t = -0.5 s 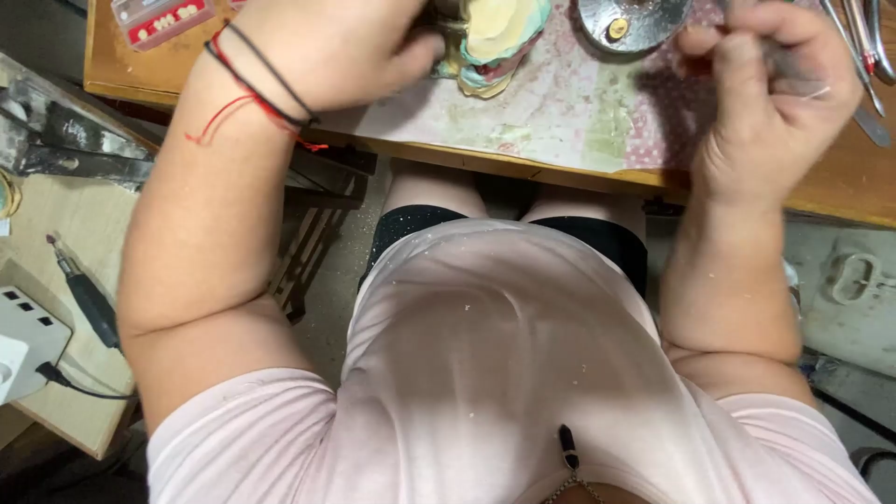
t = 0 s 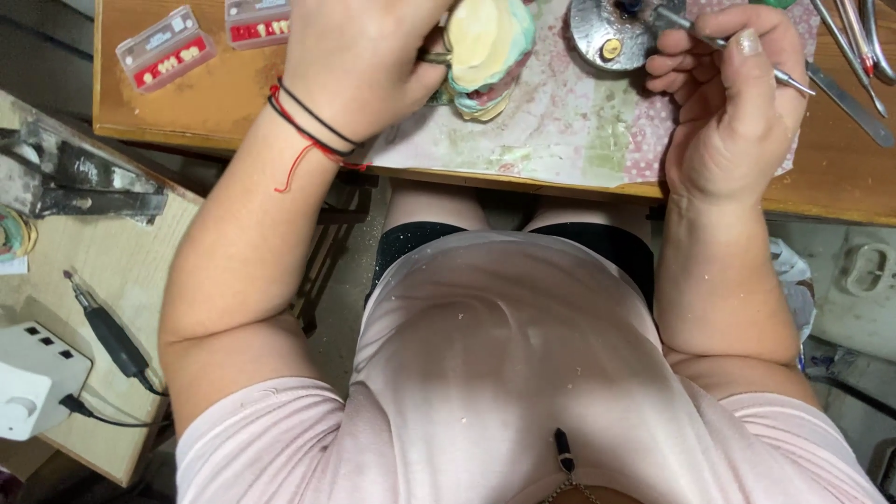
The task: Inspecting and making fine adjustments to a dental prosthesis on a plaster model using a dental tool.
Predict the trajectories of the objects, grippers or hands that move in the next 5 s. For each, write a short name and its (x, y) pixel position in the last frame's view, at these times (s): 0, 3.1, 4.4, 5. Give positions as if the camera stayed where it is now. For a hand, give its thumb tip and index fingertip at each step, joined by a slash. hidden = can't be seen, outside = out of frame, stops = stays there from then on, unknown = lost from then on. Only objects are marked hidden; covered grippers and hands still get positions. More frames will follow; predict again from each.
hinged articulator with plaster denture models: hidden (459, 35) (460, 37) (441, 38)
slim metal wax spatula: (728, 48) (848, 2) hidden hidden
right hand: (734, 38)/(709, 38) outside outside outside

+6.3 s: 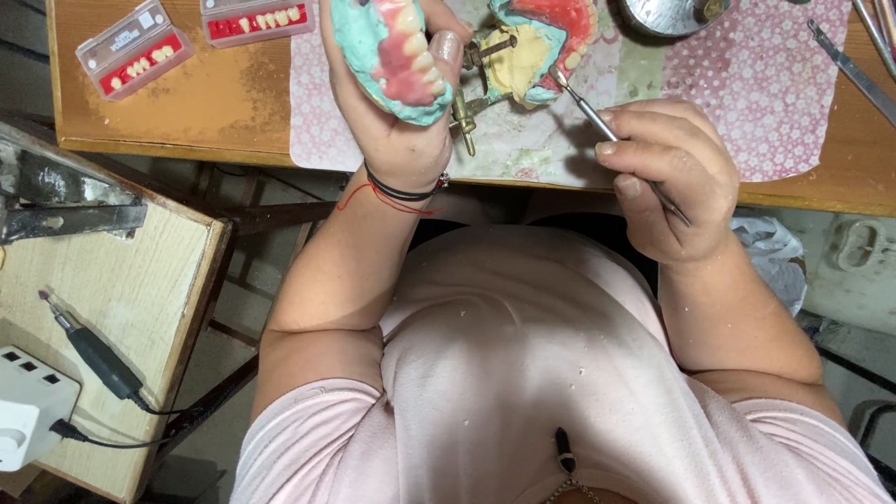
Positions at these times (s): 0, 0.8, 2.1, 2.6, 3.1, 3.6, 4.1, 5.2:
hinged articulator with plaster denture models: (462, 59) (459, 58) (456, 52) (452, 48) (459, 45) stops
slim metal wax spatula: (620, 146) (628, 147) (627, 148) (626, 143) outside (869, 7) outside outside
left hand: (447, 41)/outside (444, 40)/outside (437, 27)/(403, 0) (428, 13)/(434, 28) (439, 14)/outside (446, 17)/outside (447, 20)/outside (440, 14)/outside
right hand: (630, 174)/(605, 153) (647, 175)/(615, 157) (640, 184)/(616, 156) (645, 178)/(618, 151) outside outside/(829, 8) outside outside

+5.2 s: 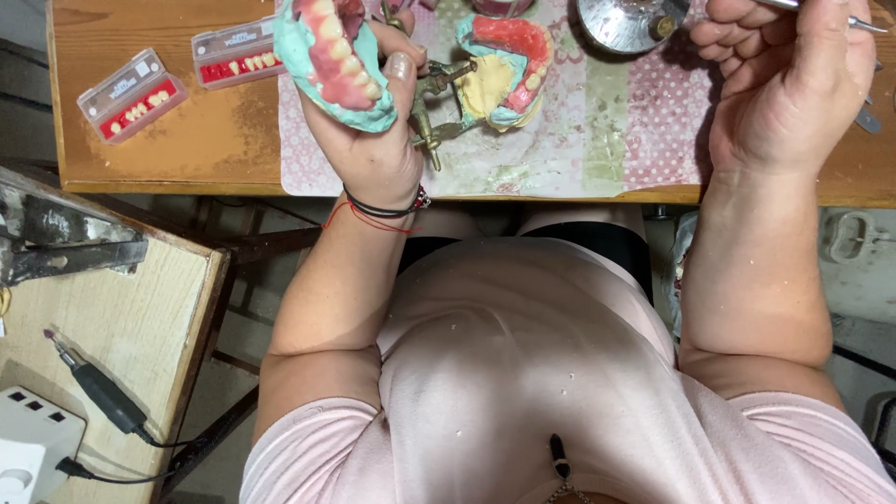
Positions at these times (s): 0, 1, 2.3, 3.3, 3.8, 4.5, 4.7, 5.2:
hinged articulator with plaster denture models: (427, 76) (422, 76) (424, 73) (422, 73) (435, 76) (450, 90) (449, 88) (457, 97)
slim metal wax spatula: (798, 6) (560, 167) (574, 174) (578, 171) (752, 68) (825, 51) (836, 49) (718, 79)
left hand: (404, 56)/(391, 42) (402, 55)/(355, 25) (402, 53)/(352, 21) (401, 50)/(357, 33) (415, 57)/(365, 9) (433, 64)/(412, 8) (436, 58)/(424, 19) (438, 76)/(403, 48)
right hand: outside (609, 201)/(589, 169) (612, 201)/(587, 172) (619, 206)/(590, 166) (789, 43)/(719, 35) outside/(807, 4) (818, 60)/outside (733, 68)/(731, 51)

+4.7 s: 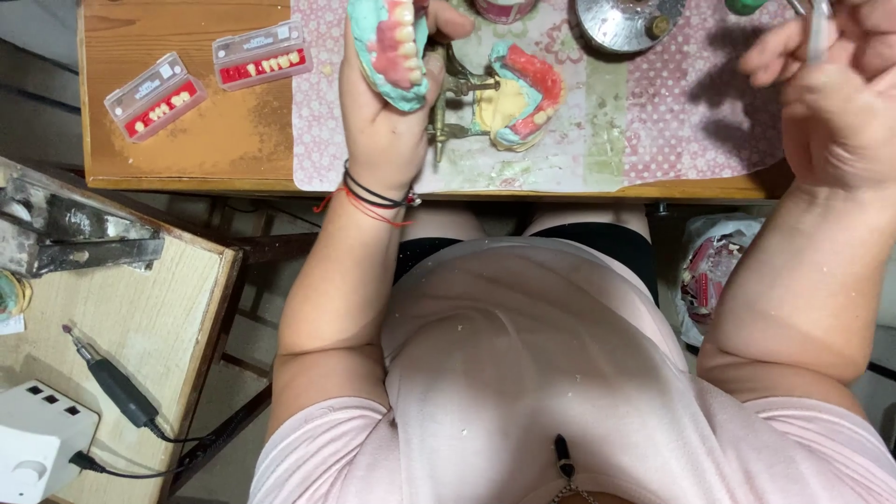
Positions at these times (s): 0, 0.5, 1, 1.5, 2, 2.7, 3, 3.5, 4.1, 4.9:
hinged articulator with plaster denture models: (455, 78) (462, 91) (468, 99) (474, 89) (474, 89) (474, 89) (474, 89) (469, 84) (475, 83) (478, 82)
slim metal wax spatula: (816, 28) (709, 62) (687, 61) stops
small artificial tooth: hidden hidden hidden hidden hidden (516, 181) (560, 128) (524, 124) stops
left hand: (442, 48)/(431, 11) (445, 70)/(412, 44) (459, 119)/(407, 54) unknown
right hand: (811, 52)/outside (730, 63)/(727, 47) (698, 73)/(709, 83) (641, 84)/(656, 46) (633, 88)/(638, 81) (531, 205)/(529, 189) (563, 116)/(563, 116) (524, 127)/(526, 119) (528, 128)/(525, 119) (530, 129)/(527, 127)

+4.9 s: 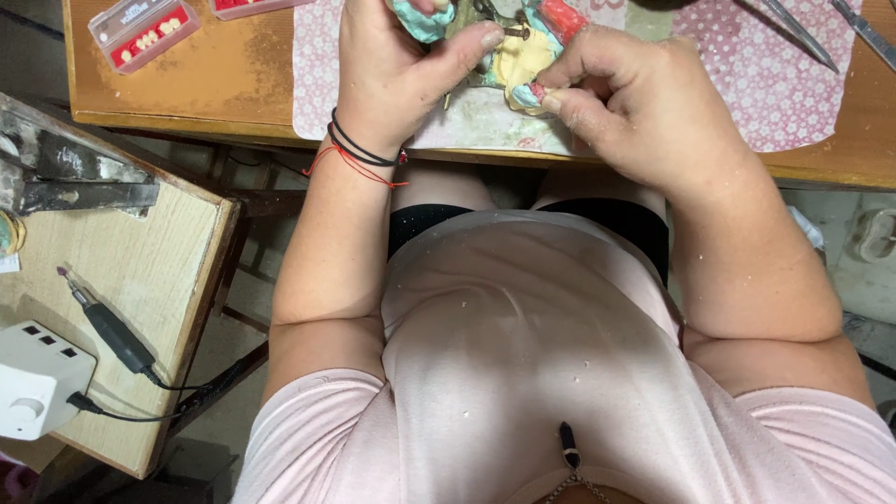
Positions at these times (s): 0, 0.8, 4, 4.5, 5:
hinged articulator with plaster denture models: (501, 42) (492, 44) (551, 100) (605, 84) (610, 94)
left hand: (491, 28)/(419, 17) (487, 25)/outside unknown
right hand: (554, 99)/(552, 97) (539, 102)/(546, 89) (531, 190)/outside (581, 201)/outside (574, 218)/outside

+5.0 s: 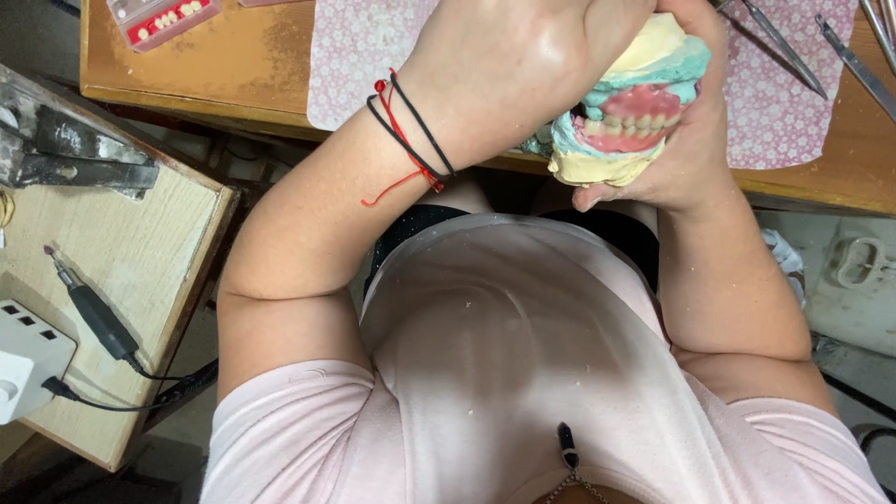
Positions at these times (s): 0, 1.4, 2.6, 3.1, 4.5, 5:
hinged articulator with plaster denture models: (623, 101) (624, 101) (620, 100) (619, 100) (622, 42) (614, 44)
left hand: (584, 23)/(597, 11) (578, 106)/(600, 44) (568, 98)/(589, 39) (568, 105)/(592, 32) (600, 126)/outside (584, 127)/(582, 8)

